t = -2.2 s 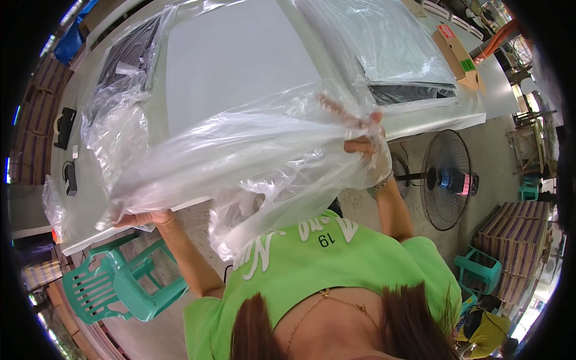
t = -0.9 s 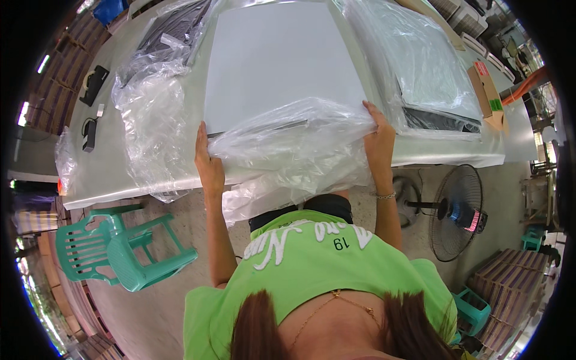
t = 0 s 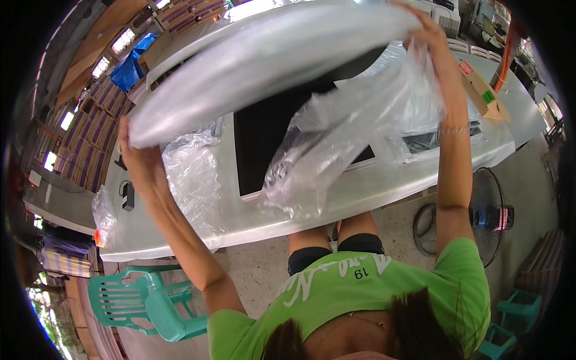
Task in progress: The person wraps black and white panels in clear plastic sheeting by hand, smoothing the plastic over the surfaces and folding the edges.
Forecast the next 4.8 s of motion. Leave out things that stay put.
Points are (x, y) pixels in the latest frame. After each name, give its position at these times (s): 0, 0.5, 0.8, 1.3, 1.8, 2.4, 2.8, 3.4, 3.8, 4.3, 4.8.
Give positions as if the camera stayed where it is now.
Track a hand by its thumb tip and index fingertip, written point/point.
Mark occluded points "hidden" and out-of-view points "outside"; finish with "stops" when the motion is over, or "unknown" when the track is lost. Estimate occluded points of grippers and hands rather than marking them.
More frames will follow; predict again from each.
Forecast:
black and white panel: (288, 90) (249, 69) (240, 63) (244, 67) (234, 66) (215, 66) (233, 78) (266, 33) (436, 83) (481, 247) (454, 267)
clear plastic bag: (265, 63) (252, 10) outside outside outside outside outside (266, 7) (459, 52) (508, 231) (482, 244)
clear plastic bag: (333, 139) (312, 95) (306, 85) (320, 82) (324, 58) (271, 139) (250, 117) (400, 35) (508, 175) (489, 315) (455, 341)
left hand: (136, 128)/(125, 117) (120, 76)/(107, 70) (119, 70)/(111, 60) (124, 70)/(132, 57) (106, 46)/(110, 28) (101, 60)/(117, 42) (145, 94)/(161, 87) (191, 103)/(185, 102) (316, 55)/(307, 48) (439, 176)/(442, 152) (421, 219)/(439, 209)
right hand: (410, 33)/(398, 17) (399, 2)/outside outside outside outside outside (360, 1)/outside (367, 70)/(367, 63) (499, 177)/(504, 164) (474, 315)/(490, 319) (455, 316)/(467, 316)

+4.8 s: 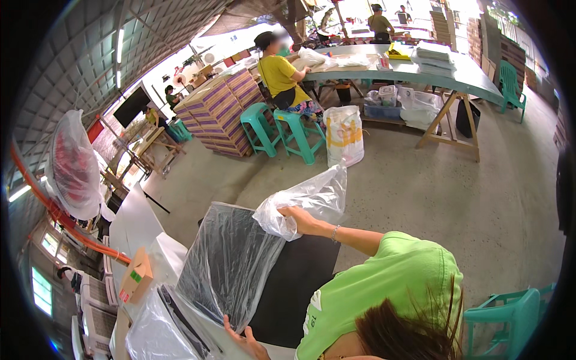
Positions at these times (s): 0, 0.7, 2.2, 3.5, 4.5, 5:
black and white panel: (256, 274) (258, 276) (226, 348) outside outside outside
clear plastic bag: (227, 263) (230, 267) (174, 332) outside outside outside
clear plastic bag: (301, 202) (307, 200) (285, 307) (289, 308) (285, 299) (261, 328)
left hand: (246, 326)/(231, 316) (238, 325)/(232, 321) outside/(225, 359) outside outside outside
right hand: (289, 226)/(280, 216) (301, 227)/(289, 220) (249, 328)/(220, 312) (256, 319)/(242, 339) (262, 313)/(259, 315) (232, 338)/(218, 342)

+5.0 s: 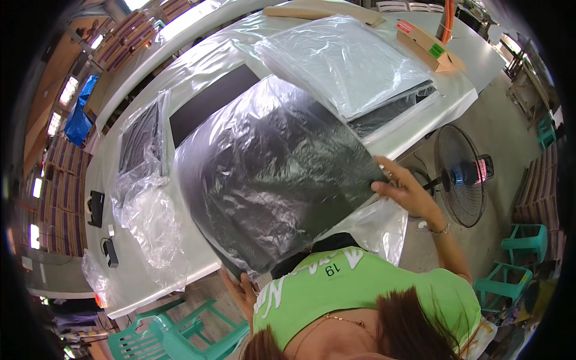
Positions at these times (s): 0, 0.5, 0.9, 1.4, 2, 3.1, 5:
black and white panel: (275, 175) (339, 78) (350, 62) stops
clear plastic bag: (275, 175) (339, 75) (350, 62) stops
clear plastic bag: (378, 229) (410, 182) (405, 172) (404, 160) (306, 192) (277, 204) (277, 174)
left hand: (244, 273)/(223, 266) (317, 137)/(295, 123) (344, 110)/(319, 97) (344, 108)/(316, 97) (316, 142)/(316, 146) (278, 169)/(279, 168) (248, 204)/(228, 176)
right hand: (376, 187)/(372, 158) (423, 89)/(420, 84) (421, 68)/(422, 70) (412, 63)/(410, 65) (328, 93)/(307, 88) (297, 123)/(282, 113) (313, 108)/(307, 122)

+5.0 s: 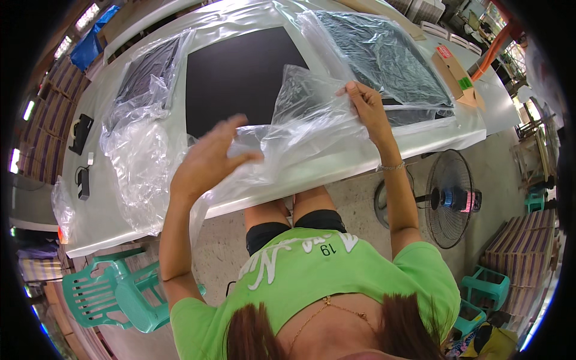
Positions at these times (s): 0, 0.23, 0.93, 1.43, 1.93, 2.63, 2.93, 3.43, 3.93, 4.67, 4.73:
clear plastic bag: (292, 135) (287, 144) (270, 153) (277, 149) (306, 161) (357, 195) (362, 190) (335, 186) (306, 203) (278, 169) (275, 169)
left hand: (261, 154)/(245, 120) (299, 111)/(296, 72) (287, 103)/(280, 102) (284, 110)/(279, 101) (319, 123)/(317, 98) (294, 228)/(301, 217) (271, 193)/(276, 174) (253, 146)/(254, 136) (309, 155)/(309, 144) (267, 171)/(261, 159) (257, 171)/(254, 163)
right hand: (350, 85)/(338, 95) (327, 95)/(318, 109) (320, 108)/(318, 120) (339, 101)/(332, 116) (355, 118)/(347, 117) (408, 156)/(398, 162) (442, 175)/(432, 179) (430, 199)/(423, 203) (317, 183)/(336, 142) (307, 135)/(302, 143) (308, 131)/(301, 140)

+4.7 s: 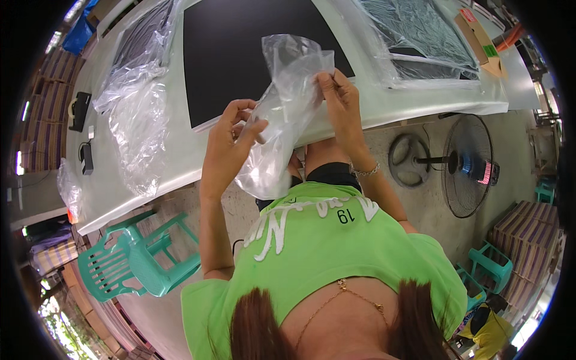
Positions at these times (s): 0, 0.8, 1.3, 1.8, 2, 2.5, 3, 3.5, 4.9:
clear plastic bag: (284, 117) (272, 146) (246, 167) (245, 195) (245, 188) (257, 125) (271, 167) (245, 178) (234, 140)
left hand: (262, 119)/(259, 110) (260, 112)/(257, 111) (275, 124)/(273, 122) (279, 129)/(280, 125) (271, 125)/(283, 121) (191, 125)/(192, 131) (292, 146)/(286, 113) (217, 132)/(235, 127) (134, 110)/(144, 87)
right hand: (321, 75)/(313, 85) (318, 79)/(308, 89) (294, 123)/(284, 103) (286, 132)/(274, 120) (288, 131)/(283, 123) (352, 78)/(348, 75) (330, 82)/(328, 81) (321, 149)/(308, 146) (318, 145)/(298, 156)

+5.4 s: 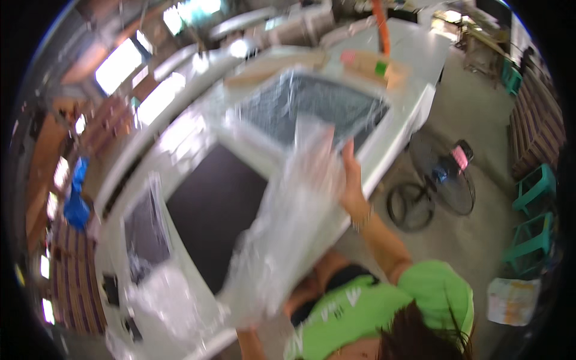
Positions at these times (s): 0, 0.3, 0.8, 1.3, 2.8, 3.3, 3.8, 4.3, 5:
clear plastic bag: (284, 220) (270, 234) (246, 246) (274, 271) hidden (81, 112) (95, 114) (115, 129) (146, 166)
black and white panel: (214, 207) (214, 207) (214, 207) (214, 207) (170, 188) (157, 161) (168, 161) stops
left hand: (222, 285)/(235, 274) (188, 287)/(199, 276) (180, 306)/(179, 288) (232, 312)/(209, 292) (62, 242)/(55, 229) (44, 214)/(48, 198) (51, 215)/(56, 197) (90, 230)/(92, 229) (139, 249)/(139, 238)
right hand: (354, 147)/(325, 137) (328, 163)/(312, 157) (323, 192)/(305, 190) (331, 211)/(308, 194) (220, 58)/(204, 51) (166, 18)/(156, 20) (181, 14)/(171, 18) (196, 56)/(188, 63) (230, 108)/(228, 107)

